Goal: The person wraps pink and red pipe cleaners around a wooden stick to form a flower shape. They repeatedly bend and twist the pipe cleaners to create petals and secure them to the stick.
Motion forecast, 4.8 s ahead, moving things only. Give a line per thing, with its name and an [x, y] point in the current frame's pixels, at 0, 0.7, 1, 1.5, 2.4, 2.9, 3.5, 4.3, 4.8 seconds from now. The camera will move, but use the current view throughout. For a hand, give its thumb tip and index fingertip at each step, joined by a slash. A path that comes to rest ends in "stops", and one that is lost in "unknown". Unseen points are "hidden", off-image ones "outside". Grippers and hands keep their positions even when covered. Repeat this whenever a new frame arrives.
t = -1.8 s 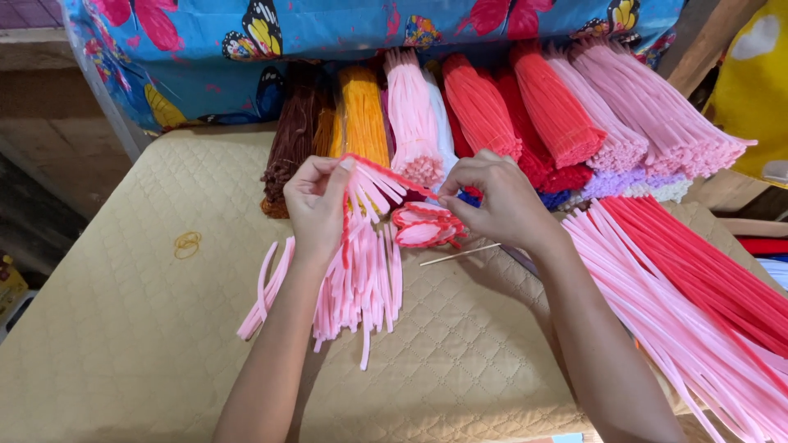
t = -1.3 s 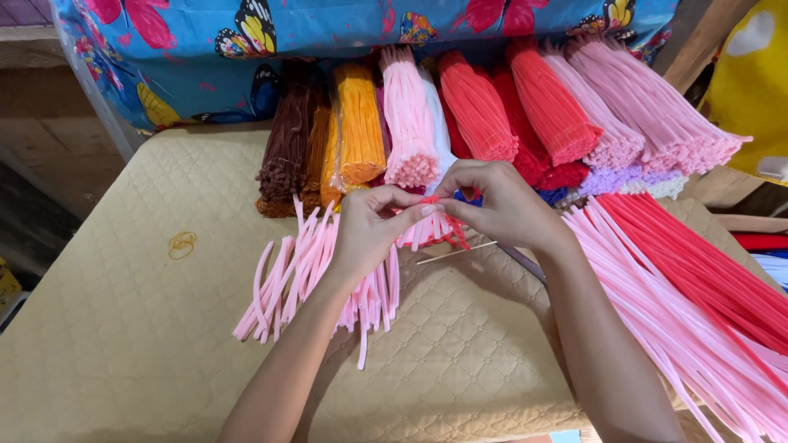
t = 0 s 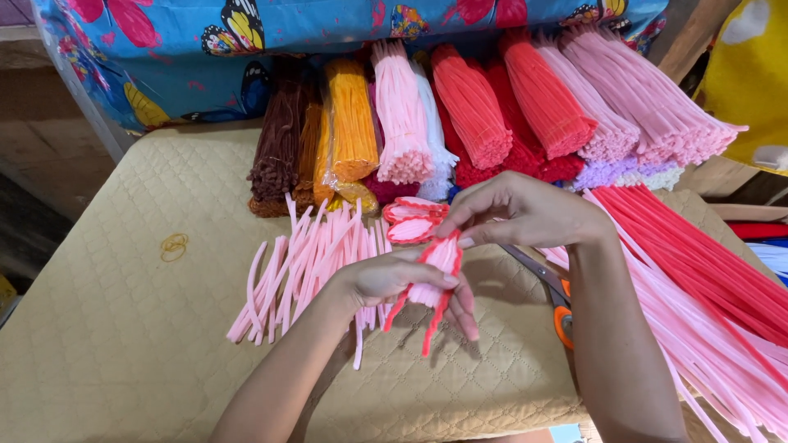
pink and red pipe cleaner petal: [432, 274] [425, 241] [371, 197] [353, 198] [339, 199] [349, 194] [364, 183] [409, 245] [415, 257]
left hand: [459, 286]/[473, 302] [452, 253]/[474, 261] [401, 183]/[418, 143] [380, 179]/[393, 134] [369, 179]/[376, 130] [359, 175]/[373, 125] [373, 178]/[367, 126] [425, 238]/[429, 247] [434, 254]/[432, 257]
right hand: [458, 243]/[436, 237] [431, 219]/[419, 200] [424, 194]/[425, 172] [398, 193]/[390, 182] [388, 210]/[382, 191] [398, 196]/[394, 186] [411, 183]/[407, 174] [447, 227]/[446, 227] [451, 243]/[447, 241]

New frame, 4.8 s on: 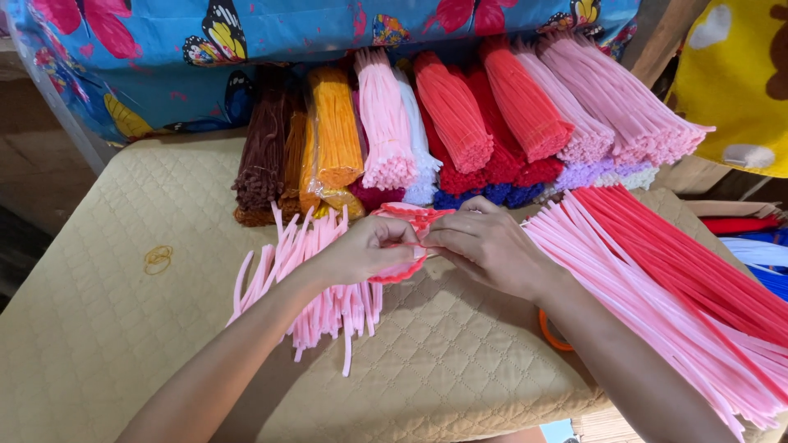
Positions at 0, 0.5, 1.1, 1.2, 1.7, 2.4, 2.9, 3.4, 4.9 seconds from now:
pink and red pipe cleaner petal: [398, 262] [398, 267] [406, 280] [409, 268] [414, 245] [417, 251] [399, 262] [403, 253] [411, 217]
left hand: [417, 259]/[416, 262] [417, 268]/[416, 270] [429, 279]/[425, 283] [431, 272]/[423, 277] [423, 252]/[420, 252] [424, 264]/[412, 264] [410, 249]/[415, 254] [411, 261]/[403, 259] [423, 200]/[414, 204]
right hand: [432, 247]/[428, 245] [460, 240]/[447, 234] [445, 238]/[443, 240] [426, 235]/[428, 238] [420, 233]/[421, 232] [422, 252]/[420, 255] [430, 238]/[427, 233] [420, 250]/[424, 245] [420, 236]/[423, 236]

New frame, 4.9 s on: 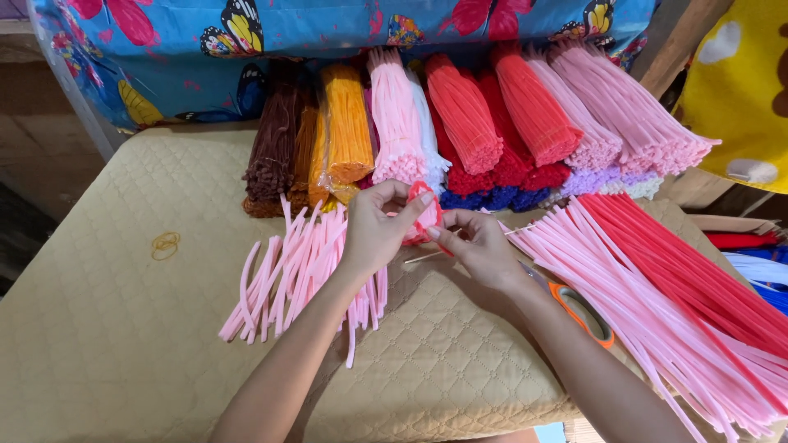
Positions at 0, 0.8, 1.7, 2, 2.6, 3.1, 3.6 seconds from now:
short pink pipe cleaner: hidden hidden [419, 238] [403, 192] [381, 188] [429, 224] [429, 233]
left hand: [433, 197]/[424, 201] [375, 168]/[362, 149] [381, 185]/[378, 169] [376, 184]/[369, 173] [332, 168]/[334, 161] [400, 197]/[399, 190] [420, 209]/[422, 201]
right hand: [427, 233]/[429, 233] [439, 209]/[439, 203] [431, 243]/[424, 234] [427, 216]/[424, 201] [429, 211]/[424, 206] [456, 173]/[451, 157] [427, 202]/[433, 165]

